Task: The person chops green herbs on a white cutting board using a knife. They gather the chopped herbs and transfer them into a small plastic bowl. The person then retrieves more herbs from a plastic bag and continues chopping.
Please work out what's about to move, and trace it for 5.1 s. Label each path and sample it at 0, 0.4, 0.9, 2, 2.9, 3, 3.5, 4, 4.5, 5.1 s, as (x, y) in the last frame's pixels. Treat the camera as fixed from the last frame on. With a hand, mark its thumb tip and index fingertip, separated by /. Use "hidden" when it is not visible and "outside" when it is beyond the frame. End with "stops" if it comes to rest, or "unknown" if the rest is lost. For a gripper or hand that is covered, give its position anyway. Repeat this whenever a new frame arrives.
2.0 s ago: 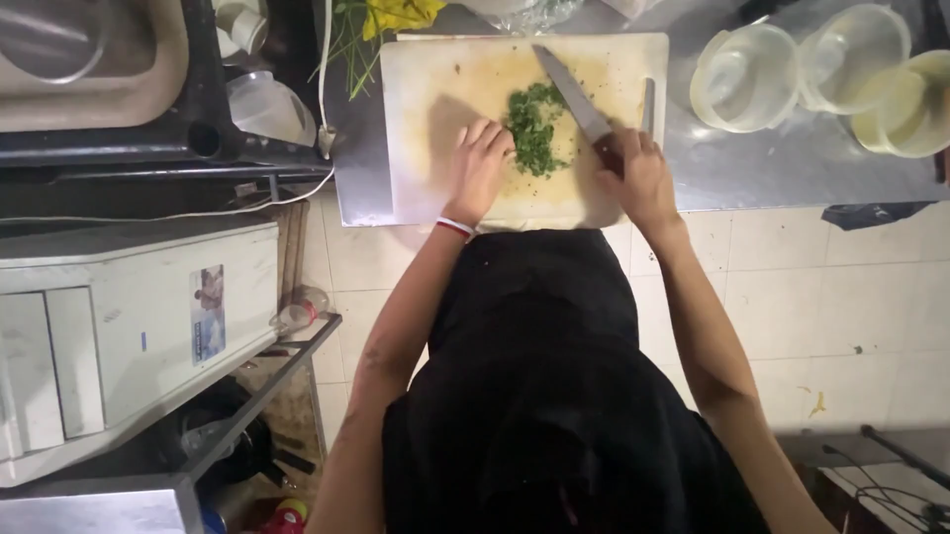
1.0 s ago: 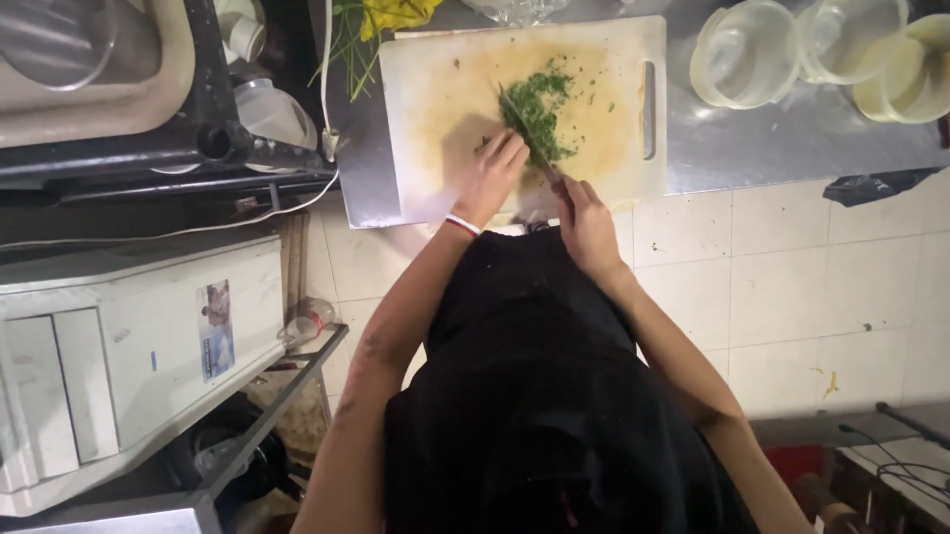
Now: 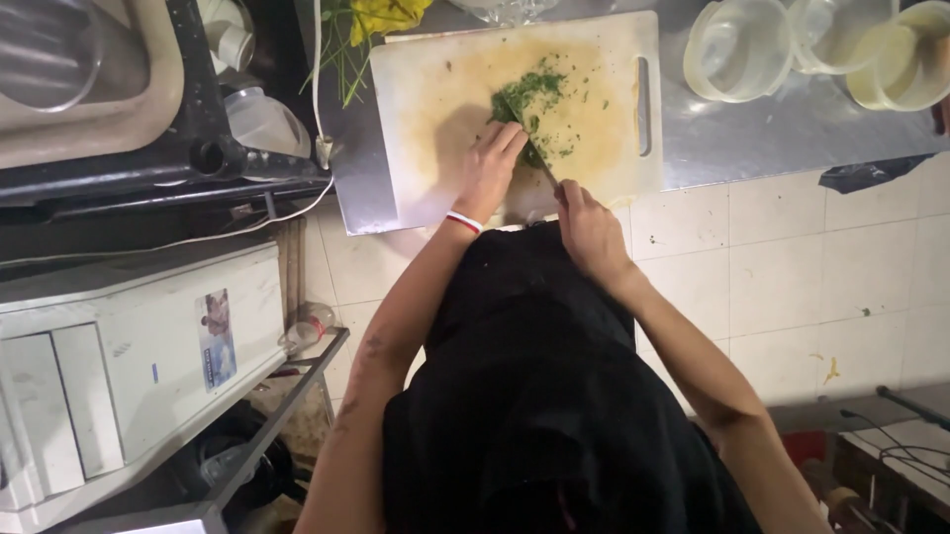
kitchen knife: (542, 162) (538, 156) (531, 143) (533, 154) (530, 161) (526, 146) (520, 133) (520, 152) (519, 165) (515, 138)
left hand: (517, 144)/(523, 142) (516, 151)/(521, 150) (515, 152)/(526, 142) (519, 157)/(522, 155) (511, 158)/(518, 158) (511, 159)/(517, 158) (508, 158)/(515, 153) (507, 156)/(510, 156) (501, 163)/(511, 158) (501, 162)/(510, 149)
right hand: (560, 209)/(560, 187) (550, 201)/(566, 177) (563, 177)/(556, 156) (561, 203)/(561, 186) (551, 207)/(553, 185) (546, 190)/(542, 164) (542, 182)/(539, 161) (542, 196)/(543, 169) (543, 214)/(545, 190) (537, 184)/(537, 154)

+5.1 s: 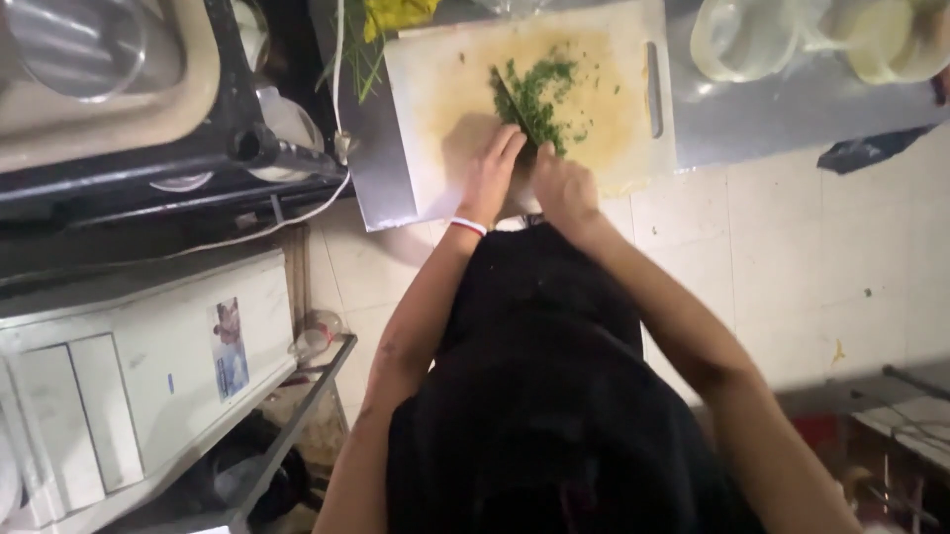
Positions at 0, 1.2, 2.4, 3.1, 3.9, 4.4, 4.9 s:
kitchen knife: (527, 126) (522, 132) (515, 157) (521, 139) (530, 150) (524, 144) (534, 154)
right hand: (551, 170)/(550, 142) (543, 174)/(544, 147) (532, 182)/(532, 172) (524, 168)/(539, 160) (540, 188)/(548, 168) (545, 181)/(547, 162) (555, 191)/(551, 167)

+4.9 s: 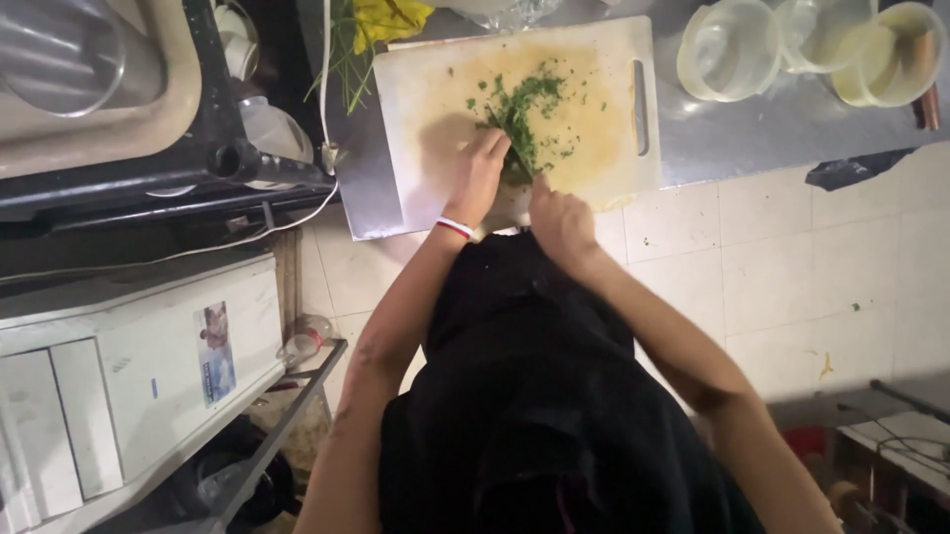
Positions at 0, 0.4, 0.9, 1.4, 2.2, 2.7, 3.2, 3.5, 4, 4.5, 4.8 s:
kitchen knife: (525, 166) (516, 169) (509, 138) (514, 165) (504, 153) (502, 138) (496, 146) (495, 149) (498, 140) (495, 145) (538, 131)
pile of chopped green herbs: (517, 122) (513, 124) (517, 122) (513, 127) (511, 132) (511, 128) (511, 127) (508, 129) (510, 126) (506, 129) (503, 138)
left hand: (499, 155)/(506, 145) (497, 154)/(505, 150) (496, 154)/(503, 154) (493, 156)/(499, 155) (483, 153)/(483, 163) (489, 157)/(489, 154) (481, 155)/(485, 151) (485, 153)/(484, 149) (476, 149)/(484, 140) (480, 152)/(481, 149) (447, 152)/(476, 126)
right hand: (545, 203)/(542, 179) (536, 205)/(534, 191) (527, 186)/(533, 155) (532, 200)/(531, 185) (522, 198)/(526, 166) (519, 182)/(523, 152) (512, 194)/(518, 167) (512, 195)/(516, 169) (510, 184)/(517, 155) (508, 188)/(515, 165) (546, 165)/(557, 154)

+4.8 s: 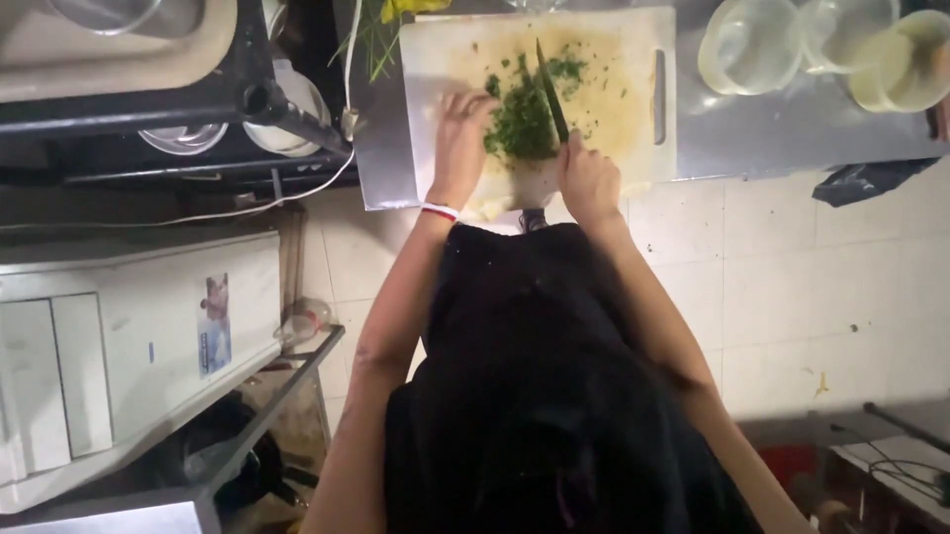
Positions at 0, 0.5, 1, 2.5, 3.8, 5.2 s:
kitchen knife: (558, 113) (566, 136) (547, 141) (588, 133) (563, 131) (530, 156)
left hand: (467, 126)/(498, 102) (465, 163)/(493, 115) (497, 139)/(512, 103) (543, 164)/(546, 134) (496, 136)/(503, 138) (501, 146)/(502, 147)
right hand: (563, 147)/(575, 138) (574, 173)/(580, 167) (553, 177)/(560, 174) (592, 173)/(596, 177) (573, 172)/(579, 175) (543, 188)/(546, 183)

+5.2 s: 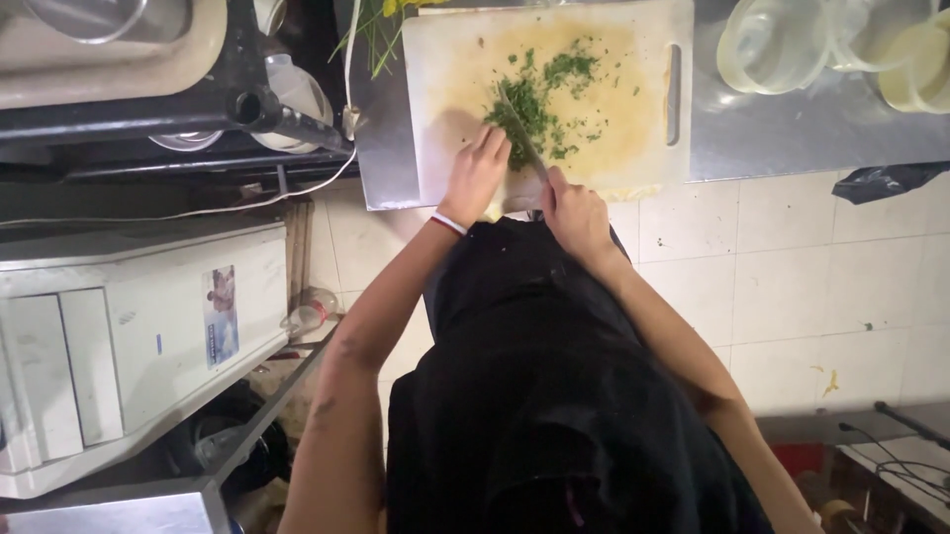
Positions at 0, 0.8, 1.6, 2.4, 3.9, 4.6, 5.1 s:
kitchen knife: (534, 156) (515, 132) (512, 131) (515, 141) stops
right hand: (547, 190)/(551, 184) (543, 168)/(543, 149) (532, 176)/(536, 162) (539, 189)/(539, 156) (527, 183)/(533, 151) stops

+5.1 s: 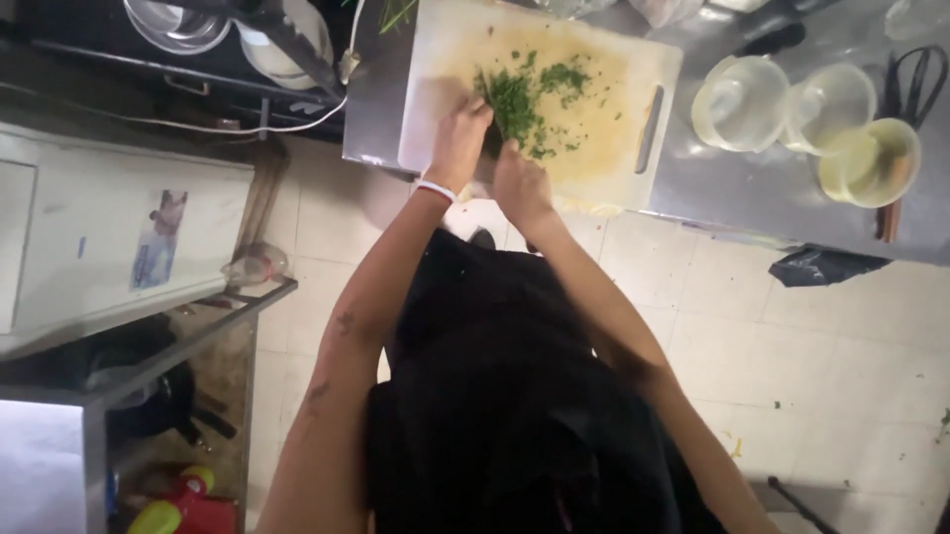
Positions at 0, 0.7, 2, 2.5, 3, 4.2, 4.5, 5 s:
kitchen knife: (499, 129) (493, 137) (500, 152) (494, 125) (522, 169) (524, 168) (522, 173) (514, 163)
left hand: (481, 123)/(483, 128) (474, 124)/(478, 127) (486, 131)/(484, 125) (486, 120)/(479, 129) (468, 150)/(471, 117) (510, 169)/(491, 144) (498, 150)/(493, 143) (494, 121)/(490, 128)
right hand: (505, 171)/(517, 138) (497, 179)/(510, 150) (510, 189)/(513, 173) (504, 158)/(512, 152) (529, 202)/(533, 192) (527, 199)/(531, 199) (526, 203)/(530, 202) (520, 203)/(526, 189)

